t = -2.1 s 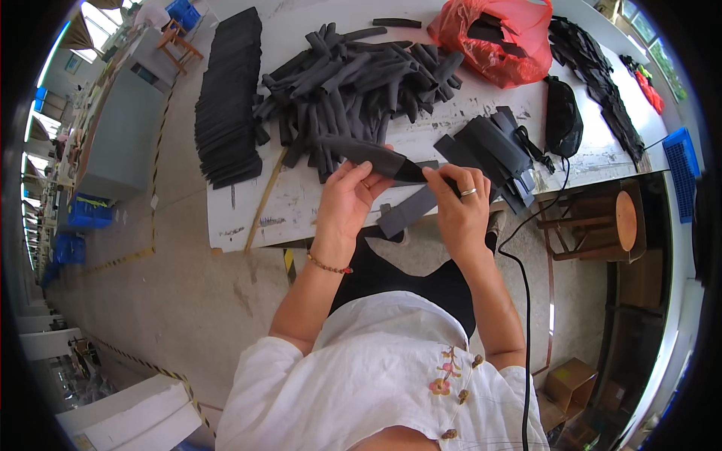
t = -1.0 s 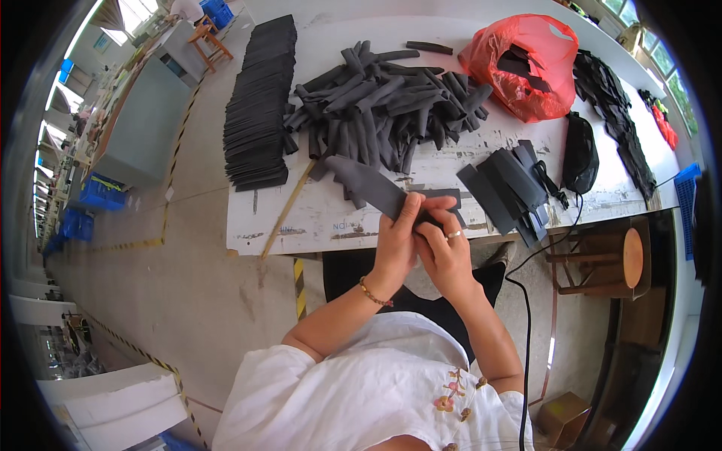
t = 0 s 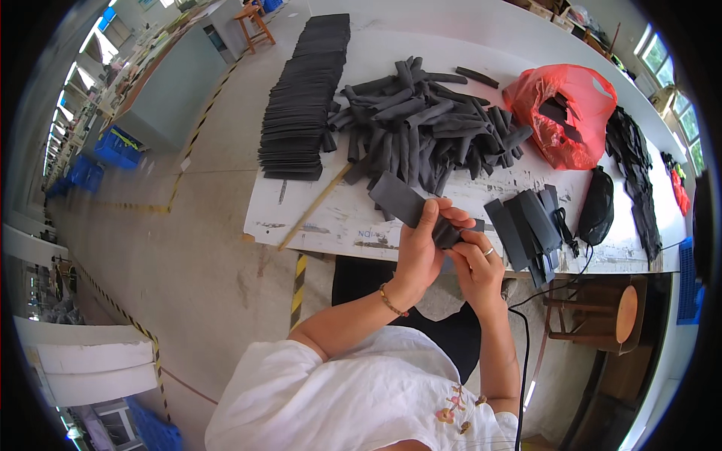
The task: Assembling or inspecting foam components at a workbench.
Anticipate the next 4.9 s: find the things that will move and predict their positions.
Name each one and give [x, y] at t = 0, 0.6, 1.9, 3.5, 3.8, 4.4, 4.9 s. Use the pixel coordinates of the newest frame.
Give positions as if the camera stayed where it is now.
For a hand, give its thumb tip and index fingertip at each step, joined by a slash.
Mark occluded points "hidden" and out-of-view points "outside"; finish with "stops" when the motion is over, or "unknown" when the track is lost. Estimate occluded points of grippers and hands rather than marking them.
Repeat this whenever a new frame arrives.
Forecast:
dark gray fabric sleeve: [413, 209] [410, 206] [450, 232] [462, 260] [457, 252] stops
left hand: [428, 203]/[448, 204] [431, 202]/[450, 205] [405, 207]/[418, 211] [433, 274]/[436, 241] [419, 263]/[440, 237] [427, 265]/[434, 238] [378, 152]/[371, 158]
right hand: [451, 251]/[457, 248] [450, 244]/[456, 240] [467, 271]/[472, 257] [481, 256]/[483, 252] [476, 257]/[484, 255] [481, 258]/[487, 261] [501, 238]/[507, 233]

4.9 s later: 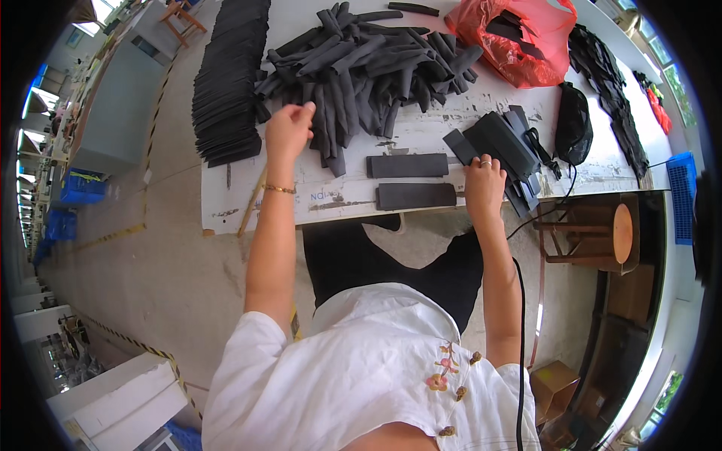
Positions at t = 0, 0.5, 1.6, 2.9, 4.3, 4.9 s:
dark gray fabric sleeve: hidden [305, 107] [348, 176] [363, 178] [367, 169] [361, 170]
black flat insert strip: [496, 141] [488, 144] [420, 215] [432, 206] hidden hidden
black flat insert strip: [466, 152] [457, 169] stops
left hand: [313, 107]/[308, 116] [314, 114]/[308, 114] [356, 180]/[366, 164] [382, 179]/[386, 163] [361, 146]/[384, 139] [368, 156]/[387, 145]
right hand: [470, 169]/[476, 163] [492, 152]/[495, 135] [415, 235]/[424, 198] [415, 216]/[416, 193] [423, 209]/[426, 203] [414, 199]/[415, 194]

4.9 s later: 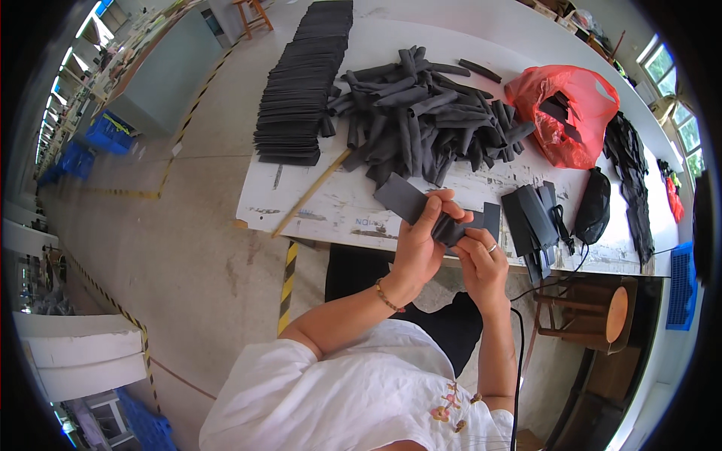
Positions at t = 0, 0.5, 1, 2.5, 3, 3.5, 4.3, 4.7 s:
dark gray fabric sleeve: [420, 210] [423, 204] [463, 223] [457, 241] [458, 239] [473, 220] [466, 217] [466, 217]
dark gray fabric sleeve: hidden hidden hidden hidden hidden hidden [398, 175] [409, 216]
black flat insert strip: [491, 222] [491, 222] [491, 222] [491, 222] [491, 222] [491, 222] [490, 233] [500, 242]
left hand: [432, 199]/[448, 194] [411, 185]/[436, 178] [399, 187]/[418, 182] [420, 220]/[422, 224] [412, 221]/[413, 226] [389, 160]/[391, 162] [394, 155]/[399, 160] [400, 215]/[408, 216]
right hand: [457, 247]/[461, 243] [454, 235]/[458, 238] [478, 243]/[484, 242] [472, 256]/[467, 256] [476, 252]/[469, 248] [496, 223]/[494, 221] [489, 234]/[501, 232] [494, 253]/[506, 237]

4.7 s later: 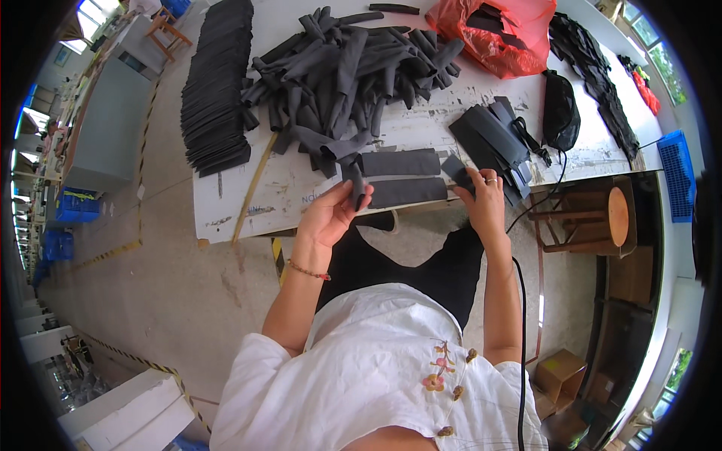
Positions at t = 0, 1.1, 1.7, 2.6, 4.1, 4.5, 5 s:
dark gray fabric sleeve: [354, 178] [340, 144] [332, 150] [344, 151] [348, 167] [350, 172] [350, 174]
black flat insert strip: [460, 175] [444, 200] [394, 197] [401, 187] [352, 193] hidden hidden
left hand: [344, 181]/[353, 178] [343, 145]/[354, 135] [349, 146]/[350, 147] [353, 148]/[358, 145] [339, 145]/[361, 136] [361, 157]/[378, 150] [362, 157]/[381, 149]
right hand: [461, 188]/[470, 167] [428, 206]/[442, 194] [400, 200]/[395, 177] [411, 190]/[402, 171] [407, 201]/[409, 192] [404, 197]/[404, 190] [402, 200]/[402, 194]

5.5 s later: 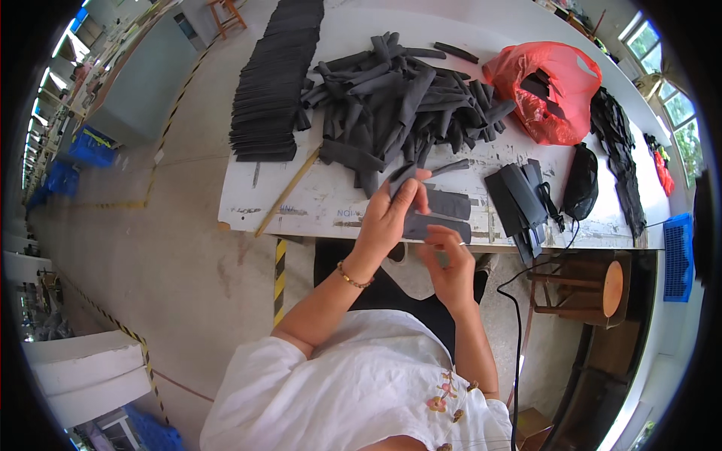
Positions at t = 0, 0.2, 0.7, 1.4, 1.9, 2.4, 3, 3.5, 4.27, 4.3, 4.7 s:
dark gray fabric sleeve: [399, 180] [419, 196] [428, 222] [405, 210] [382, 206] [380, 208] [380, 212] [386, 210] [379, 208] [364, 194] [399, 182]
black flat insert strip: hidden [427, 189] [441, 222] [508, 217] [510, 201] stops
left hand: [415, 183]/[426, 177] [421, 200]/[425, 186] [425, 229]/[438, 215] [401, 219]/[413, 206] [403, 194]/[412, 193] [375, 169]/[394, 174] [356, 168]/[377, 173] [365, 168]/[384, 175] [333, 156]/[352, 165] [323, 153]/[341, 160] [361, 166]/[382, 163]
right hand: [423, 249]/[432, 243] [446, 228]/[453, 218] [462, 232]/[459, 228] [497, 212]/[502, 205] [465, 202]/[473, 194] [396, 235]/[393, 237] [407, 237]/[404, 244] [402, 236]/[407, 226] [419, 241]/[416, 244] [421, 244]/[418, 246] [422, 231]/[424, 213]

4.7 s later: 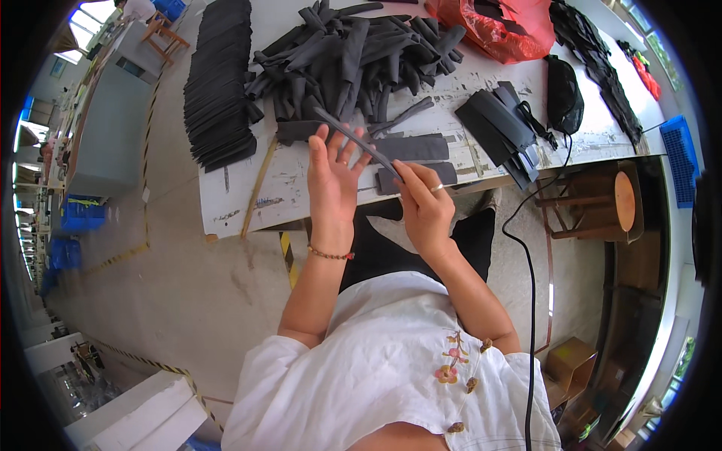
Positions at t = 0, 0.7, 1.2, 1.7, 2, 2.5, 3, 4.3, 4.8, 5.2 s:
dark gray fabric sleeve: [359, 142] [382, 151] [383, 153] [391, 184] [381, 201] [379, 205] [373, 198] [380, 172] [382, 194] [380, 200]
left hand: [312, 138]/[336, 128] [383, 176]/[383, 178] [391, 189]/[392, 197] [377, 169]/[383, 159] [381, 164]/[398, 161] [379, 170]/[395, 169] [364, 159]/[382, 158] [337, 152]/[353, 129] [385, 158]/[394, 155] [383, 167]/[393, 165]
right hand: [399, 185]/[394, 166] [409, 178]/[397, 174] [408, 180]/[400, 179] [399, 186]/[394, 191] [389, 196]/[383, 204] [386, 197]/[381, 206] [387, 196]/[384, 203] [424, 193]/[409, 184] [394, 187]/[395, 183] [391, 186]/[392, 182]

